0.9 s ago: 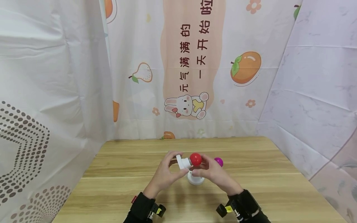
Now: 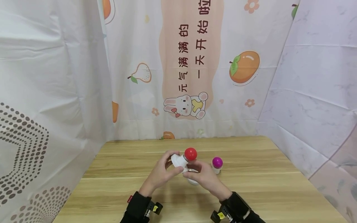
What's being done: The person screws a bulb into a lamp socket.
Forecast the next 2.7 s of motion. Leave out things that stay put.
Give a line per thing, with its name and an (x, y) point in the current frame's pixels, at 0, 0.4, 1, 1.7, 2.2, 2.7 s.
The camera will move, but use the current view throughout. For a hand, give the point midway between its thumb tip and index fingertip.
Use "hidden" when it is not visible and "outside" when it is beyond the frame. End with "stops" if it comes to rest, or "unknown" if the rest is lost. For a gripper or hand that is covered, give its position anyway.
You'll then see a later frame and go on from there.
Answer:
red bulb in white socket: (185, 158) (183, 164) (176, 170) (174, 174) stops
left hand: (184, 162) (184, 169) (181, 177) (178, 182) stops
right hand: (186, 170) (185, 174) (178, 181) (179, 186) (180, 188) (181, 188)

